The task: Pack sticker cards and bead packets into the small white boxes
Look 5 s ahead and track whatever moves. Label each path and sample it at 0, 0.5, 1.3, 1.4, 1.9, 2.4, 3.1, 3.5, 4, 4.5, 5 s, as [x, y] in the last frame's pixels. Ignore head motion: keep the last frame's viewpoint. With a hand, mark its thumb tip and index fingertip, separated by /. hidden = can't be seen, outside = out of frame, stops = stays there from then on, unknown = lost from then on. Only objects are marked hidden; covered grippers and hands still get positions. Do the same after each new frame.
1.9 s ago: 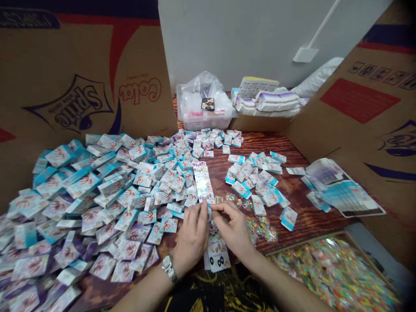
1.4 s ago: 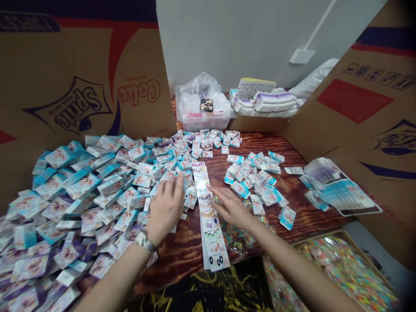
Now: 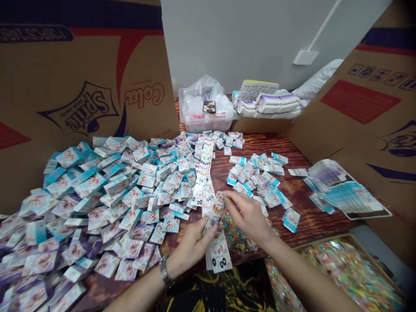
long nail sticker card: [209, 206] [210, 211] [243, 194] [243, 189] [231, 198] [231, 198] [236, 195] [204, 220] [210, 206] hidden hidden
small white and blue box: hidden hidden hidden hidden hidden [236, 170] [223, 185] [206, 198] [203, 213] [205, 214] [206, 210]
colorful bead packet: hidden hidden hidden hidden hidden hidden [235, 203] hidden hidden hidden [210, 204]
left hand: [219, 230]/[220, 228] [210, 215]/[215, 218] [203, 214]/[210, 208] [211, 231]/[218, 223] [230, 281]/[222, 262] [244, 176]/[238, 169] [222, 187]/[219, 187] [207, 203]/[205, 192] [204, 224]/[203, 200] [205, 222]/[210, 203] [204, 218]/[207, 198]
right hand: [227, 201]/[219, 195] [217, 225]/[210, 223] [249, 198]/[248, 198] [248, 194]/[246, 194] [234, 198]/[234, 195] [235, 201]/[233, 196] [239, 197]/[236, 196] [208, 222]/[205, 222] [221, 212]/[209, 210] [214, 216]/[205, 211] [214, 210]/[209, 199]

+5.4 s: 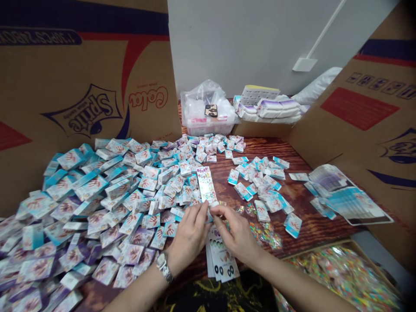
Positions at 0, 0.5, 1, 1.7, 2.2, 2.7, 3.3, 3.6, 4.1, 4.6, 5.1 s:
long nail sticker card: [214, 230] [214, 230] [214, 230] [214, 230] [214, 230] [213, 220] [220, 225] [212, 218] [223, 213] [255, 195] [245, 196]
left hand: [207, 222]/[211, 201] [208, 225]/[217, 211] [208, 222]/[211, 203] [205, 222]/[207, 201] [185, 196]/[185, 177] [208, 222]/[209, 209] [215, 218]/[223, 219] [217, 224]/[219, 220] [215, 217]/[221, 225] [237, 179]/[246, 178] [240, 174]/[241, 171]
right hand: [218, 218]/[212, 212] [216, 214]/[215, 203] [213, 212]/[211, 209] [216, 216]/[210, 207] [214, 209]/[208, 192] [212, 211]/[205, 204] [229, 220]/[216, 216] [221, 223]/[211, 215] [219, 223]/[216, 213] [252, 200]/[251, 203] [229, 209]/[228, 209]

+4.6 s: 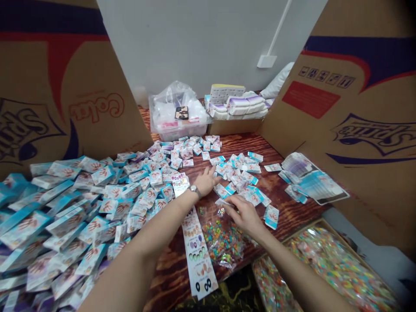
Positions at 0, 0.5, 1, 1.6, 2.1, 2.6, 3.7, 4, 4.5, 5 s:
long nail sticker card: [221, 203] [214, 203] [210, 203] [203, 216] [156, 254] hidden hidden hidden hidden hidden
small white and blue box: [216, 176] [212, 173] [163, 210] [163, 241] [175, 241] [172, 246] [174, 247] [174, 241] [174, 240] [170, 246]
colorful bead packet: hidden [205, 214] hidden hidden [186, 238] hidden hidden hidden hidden hidden
left hand: [213, 182]/[221, 179] [214, 177]/[216, 173] [166, 209]/[169, 202] [178, 244]/[166, 219] [182, 244]/[178, 220] [184, 246]/[183, 223] [181, 246]/[185, 228] [177, 247]/[185, 229] [179, 245]/[176, 218] [179, 241]/[172, 217]
right hand: [225, 204]/[225, 207] [208, 215]/[206, 216] [214, 202]/[214, 203] [206, 212]/[209, 208] [194, 227]/[185, 227] [191, 241]/[178, 243] [189, 235]/[182, 233] [185, 235]/[182, 230] [186, 234]/[178, 234] [185, 248]/[174, 237]

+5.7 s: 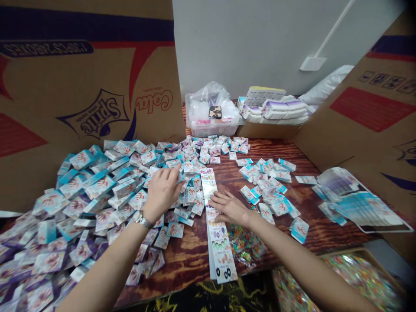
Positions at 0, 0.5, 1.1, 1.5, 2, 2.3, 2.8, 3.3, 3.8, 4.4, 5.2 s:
long nail sticker card: [216, 222] [212, 211] [215, 217] [211, 223] [236, 204] [254, 195] [244, 215] [244, 207] [222, 210] [222, 210] hidden
small white and blue box: hidden hidden hidden [250, 195] [250, 195] [250, 195] [244, 190] [213, 198] [213, 220] [214, 219] [218, 218]
left hand: [184, 181]/[182, 164] [206, 214]/[226, 231] [218, 227]/[221, 234] [212, 221]/[216, 224] [233, 213]/[233, 210] [249, 196]/[256, 190] [240, 190]/[239, 188] [211, 198]/[214, 201] [206, 210]/[217, 223] [209, 209]/[216, 220] [215, 227]/[220, 206]
right hand: [216, 222]/[208, 205] [227, 226]/[216, 222] [226, 212]/[215, 203] [219, 234]/[208, 229] [246, 205]/[244, 207] [264, 197]/[260, 197] [249, 211]/[242, 207] [248, 206]/[243, 201] [233, 213]/[226, 211] [236, 219]/[223, 215] [222, 217]/[222, 208]

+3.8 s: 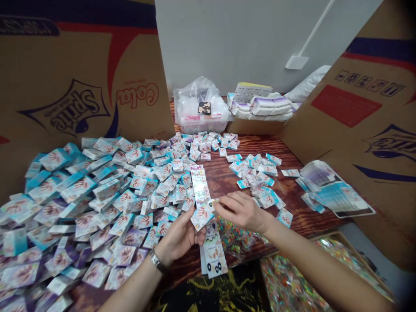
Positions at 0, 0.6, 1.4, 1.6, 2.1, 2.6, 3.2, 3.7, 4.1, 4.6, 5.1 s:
small white and blue box: [202, 216] [203, 215] [207, 213] [208, 214] [208, 217] [209, 215] [210, 214] [188, 187] hidden hidden hidden
long nail sticker card: [210, 231] [210, 231] [210, 231] [210, 231] [210, 231] [210, 231] [210, 231] [210, 231] [210, 231] [206, 220] [202, 222]
left hand: [196, 207]/[206, 218] [197, 206]/[205, 216] [205, 223]/[209, 202] [205, 223]/[208, 202] [210, 223]/[210, 206] [205, 223]/[211, 208] [205, 221]/[206, 199] [191, 203]/[191, 182] [181, 186]/[180, 167] [218, 243]/[222, 245] [203, 206]/[210, 209]
right hand: [222, 208]/[214, 206] [224, 213]/[211, 210] [211, 212]/[211, 203] [214, 216]/[207, 212] [216, 216]/[209, 213] [215, 214]/[210, 210] [216, 218]/[208, 210] [205, 208]/[199, 191] [205, 221]/[197, 198] [204, 205]/[200, 204] [220, 245]/[208, 245]

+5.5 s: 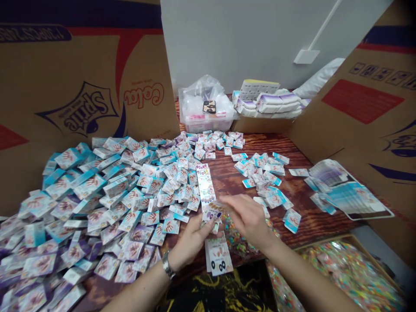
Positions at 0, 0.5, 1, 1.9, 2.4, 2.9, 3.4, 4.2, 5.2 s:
long nail sticker card: [213, 214] [218, 217] [265, 203] [254, 184] [260, 197] [250, 216] [246, 201] [229, 210] hidden
small white and blue box: hidden hidden hidden [230, 193] [237, 188] [229, 199] [217, 211] [215, 216] [219, 215]
colorful bead packet: hidden hidden hidden hidden hidden hidden [244, 210] hidden [226, 214]
left hand: [218, 220]/[221, 224] [214, 214]/[220, 218] [235, 212]/[235, 215] [250, 211]/[244, 209] [234, 192]/[239, 183] [225, 205]/[227, 191] [219, 219]/[217, 203] [217, 224]/[217, 211] [216, 225]/[219, 207]
right hand: [226, 208]/[216, 201] [222, 220]/[215, 216] [265, 206]/[265, 211] [250, 186]/[248, 189] [257, 200]/[257, 204] [247, 216]/[250, 217] [246, 202]/[245, 204] [234, 224]/[225, 221] [227, 214]/[224, 208]

